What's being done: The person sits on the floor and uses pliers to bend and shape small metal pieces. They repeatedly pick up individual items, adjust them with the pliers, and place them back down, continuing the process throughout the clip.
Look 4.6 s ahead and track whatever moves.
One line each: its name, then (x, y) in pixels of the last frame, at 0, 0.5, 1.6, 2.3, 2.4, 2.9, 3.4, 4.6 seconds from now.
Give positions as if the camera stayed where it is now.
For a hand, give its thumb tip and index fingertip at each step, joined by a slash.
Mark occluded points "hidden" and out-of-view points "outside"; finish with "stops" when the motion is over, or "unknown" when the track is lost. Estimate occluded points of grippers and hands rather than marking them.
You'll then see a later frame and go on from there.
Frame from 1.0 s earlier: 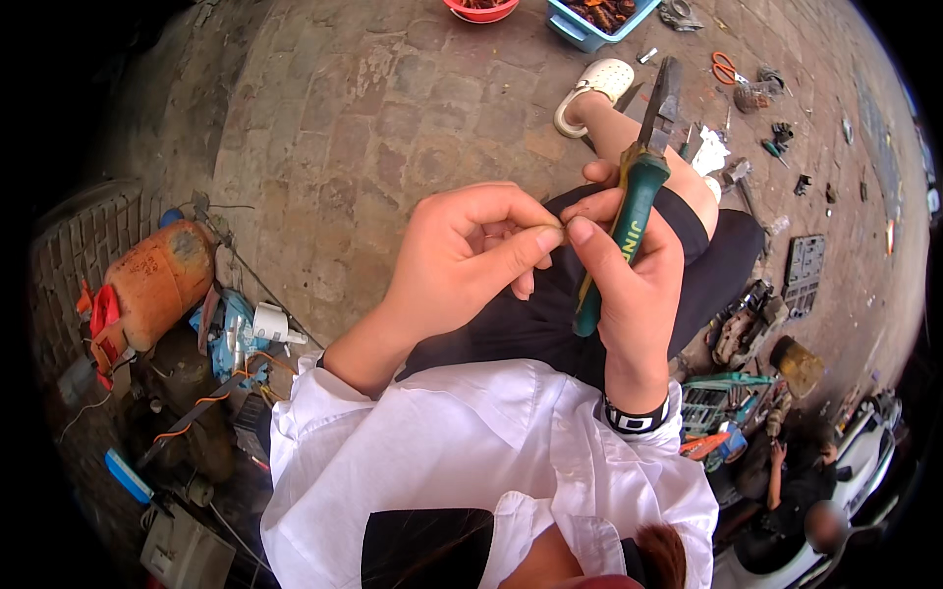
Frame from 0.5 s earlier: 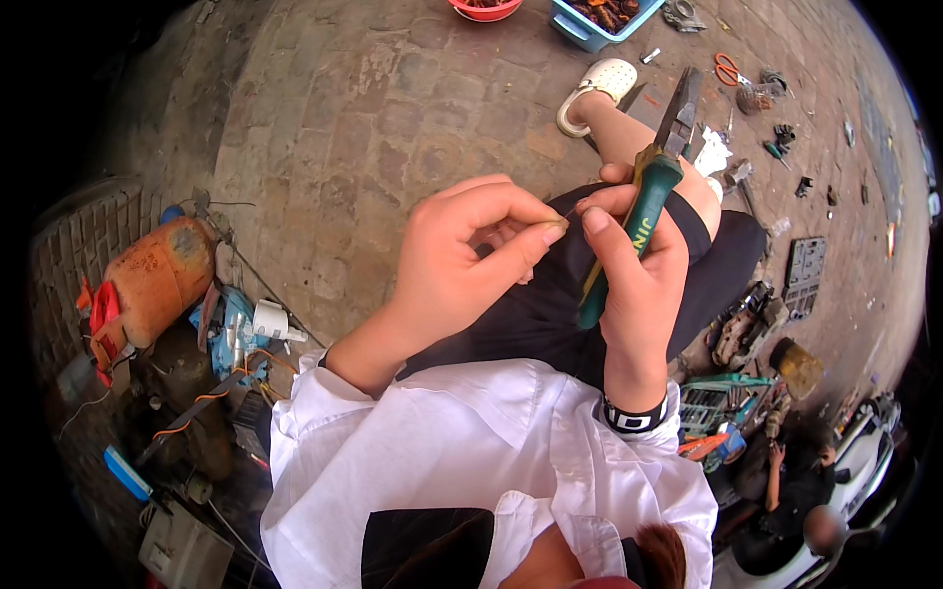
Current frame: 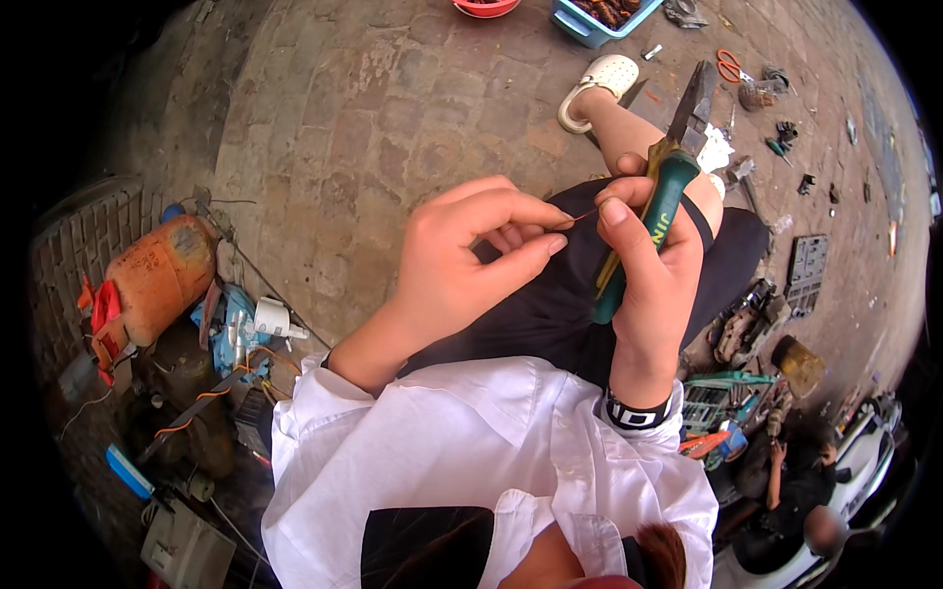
green and yellow handled pliers: (667, 172) (667, 174) (682, 186) (691, 183) (696, 186) (700, 198) (703, 188) (602, 269)
thin copper wire piece: (585, 215) (589, 214) (594, 221) (608, 221) (619, 222) (634, 243) (605, 202) (561, 178)
left hand: (545, 242)/(555, 220) (548, 231)/(562, 212) (578, 227)/(587, 223) (568, 222)/(581, 208) (580, 229)/(593, 214) (605, 255)/(605, 255) (573, 222)/(571, 231) (532, 202)/(522, 207)
right hand: (603, 207)/(604, 197) (615, 207)/(611, 195) (608, 215)/(609, 206) (643, 213)/(640, 199) (643, 220)/(640, 205) (669, 239)/(661, 218) (640, 236)/(634, 207) (585, 320)/(580, 310)

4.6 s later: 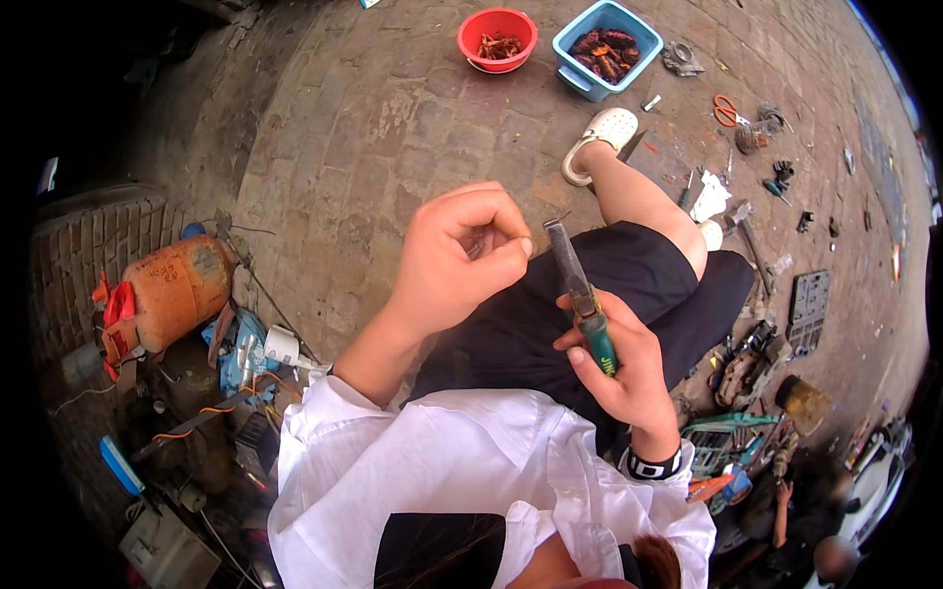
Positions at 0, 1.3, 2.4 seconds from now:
green and yellow handled pliers: (588, 309) (588, 302) (786, 215)
thin copper wire piece: (547, 227) (563, 245) (640, 152)
left hand: (521, 247)/(513, 251) (548, 243)/(539, 245) (633, 146)/(631, 145)
right hand: (572, 356)/(568, 346) (554, 349)/(551, 347) (776, 219)/(768, 223)

